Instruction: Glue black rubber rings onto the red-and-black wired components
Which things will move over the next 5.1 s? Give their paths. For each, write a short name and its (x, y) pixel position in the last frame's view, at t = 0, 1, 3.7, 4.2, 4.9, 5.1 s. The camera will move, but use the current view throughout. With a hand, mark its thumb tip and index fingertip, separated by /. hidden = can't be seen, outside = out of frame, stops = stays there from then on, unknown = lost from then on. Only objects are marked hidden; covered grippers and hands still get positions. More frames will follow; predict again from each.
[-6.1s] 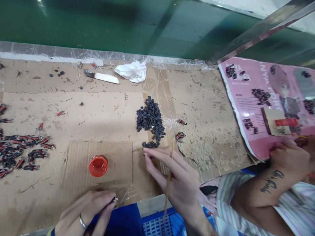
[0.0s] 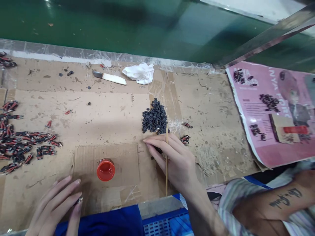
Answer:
thin wooden stick: (167, 161) (174, 200) (162, 190) (158, 191) (166, 180) (165, 180)
red-and-black wired component: (79, 200) (131, 216) hidden hidden hidden hidden
red-and-black wired component: hidden hidden (55, 180) (81, 188) (114, 199) (115, 199)
left hand: (79, 206)/(81, 194) (131, 217)/(134, 216) (49, 193)/(51, 179) unknown
right hand: (149, 146)/(145, 142) (139, 199)/(144, 197) (111, 172)/(110, 183) (111, 175)/(110, 187) (153, 178)/(139, 193) (148, 179)/(136, 193)

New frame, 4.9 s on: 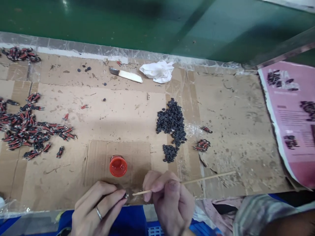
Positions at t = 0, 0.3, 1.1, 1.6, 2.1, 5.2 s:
thin wooden stick: (185, 183) (182, 184) (240, 208) (189, 168) (186, 165) (208, 192)
red-and-black wired component: (125, 195) (126, 195) (132, 192) (135, 189) (137, 195) (129, 207)
right hand: (169, 180)/(153, 193) (163, 180)/(148, 192) (208, 186)/(181, 194) (169, 151)/(166, 149) (170, 149)/(163, 147) (182, 170)/(176, 166)

